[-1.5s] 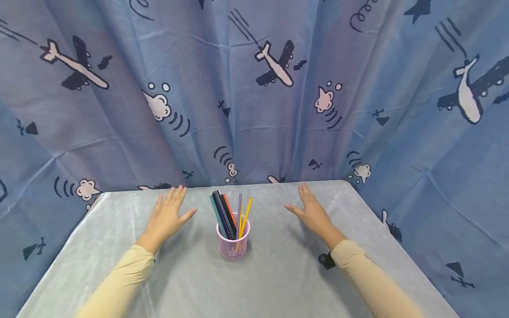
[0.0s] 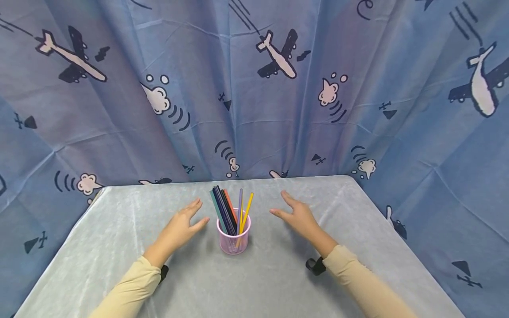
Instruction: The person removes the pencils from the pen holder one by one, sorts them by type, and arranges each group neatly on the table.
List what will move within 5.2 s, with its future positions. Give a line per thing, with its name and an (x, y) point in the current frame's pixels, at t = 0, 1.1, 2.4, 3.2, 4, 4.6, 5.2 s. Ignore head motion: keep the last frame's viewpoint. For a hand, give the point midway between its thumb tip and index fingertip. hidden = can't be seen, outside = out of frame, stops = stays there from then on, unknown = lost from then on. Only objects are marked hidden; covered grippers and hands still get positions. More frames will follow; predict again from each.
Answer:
yellow pencil with blue eraser: (244, 221) (244, 221) (244, 221) (244, 221) (244, 220) (245, 215) (249, 205)
left hand: (214, 209) (225, 216) (229, 220) stops
right hand: (284, 200) (272, 207) (264, 207) (258, 205) (256, 203) (257, 197) (259, 187)

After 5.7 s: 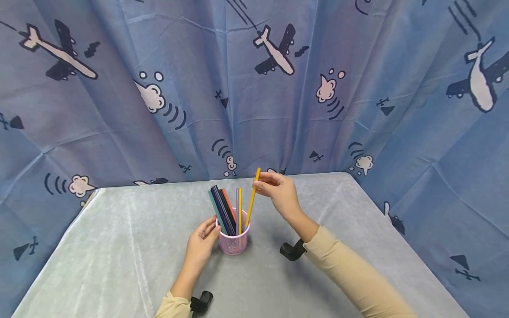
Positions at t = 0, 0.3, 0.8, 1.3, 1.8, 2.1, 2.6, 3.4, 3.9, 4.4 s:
yellow pencil with blue eraser: (252, 199) (255, 193) (261, 194) (264, 203) (267, 212) (267, 216) (266, 222) (263, 229) (262, 232) (262, 234)
right hand: (263, 179) (266, 174) (271, 174) (273, 182) (275, 189) (275, 193) (272, 199) (268, 208) (269, 212) (268, 215)

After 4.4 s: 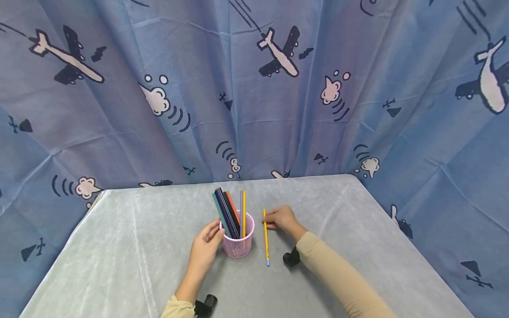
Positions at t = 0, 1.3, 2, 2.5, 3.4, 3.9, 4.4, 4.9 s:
yellow pencil with blue eraser: (244, 221) (244, 221) (244, 221) (244, 221) (244, 220) (244, 220) (249, 209) (251, 202)
right hand: (272, 217) (273, 207) (263, 202) (257, 200) (252, 200) (252, 199) (258, 188) (261, 181)

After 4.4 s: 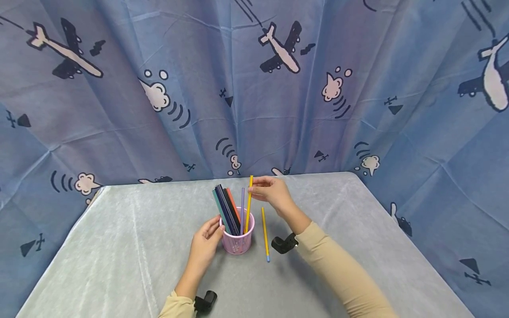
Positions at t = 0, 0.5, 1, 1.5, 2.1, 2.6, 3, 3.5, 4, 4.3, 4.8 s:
yellow pencil with blue eraser: (249, 207) (251, 200) (256, 193) (264, 191) (270, 198) (273, 205) (274, 211) (275, 218) (276, 223) (276, 226) (275, 228)
right hand: (258, 186) (261, 178) (268, 173) (277, 170) (282, 176) (283, 182) (283, 188) (284, 195) (283, 200) (283, 201) (282, 205)

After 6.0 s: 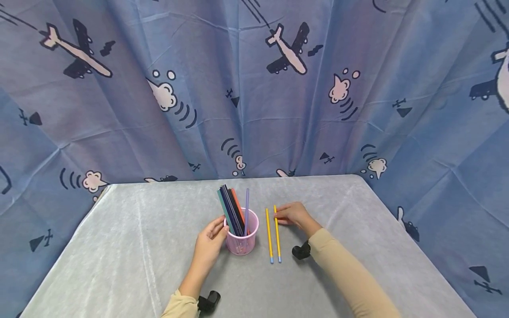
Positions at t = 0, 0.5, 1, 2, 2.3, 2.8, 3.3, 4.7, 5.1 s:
purple pencil with pink eraser: (247, 218) (247, 218) (247, 218) (247, 218) (247, 218) (247, 218) (246, 217) (250, 204) (252, 198)
right hand: (283, 212) (282, 214) (283, 214) (264, 196) (259, 195) (255, 196) (254, 197) (258, 183) (261, 177)

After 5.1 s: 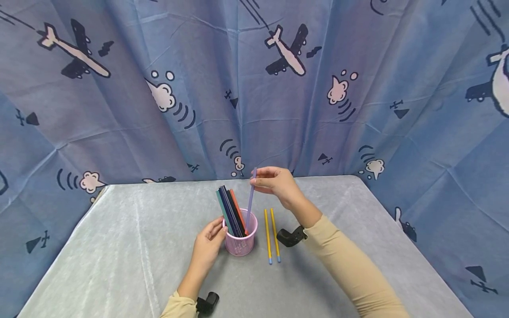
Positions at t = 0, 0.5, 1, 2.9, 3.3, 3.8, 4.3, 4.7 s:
purple pencil with pink eraser: (251, 199) (258, 193) (268, 196) (286, 219) (286, 223) (286, 226) (286, 229) (285, 231)
right hand: (260, 178) (267, 172) (278, 173) (293, 195) (293, 198) (292, 202) (291, 205) (290, 208)

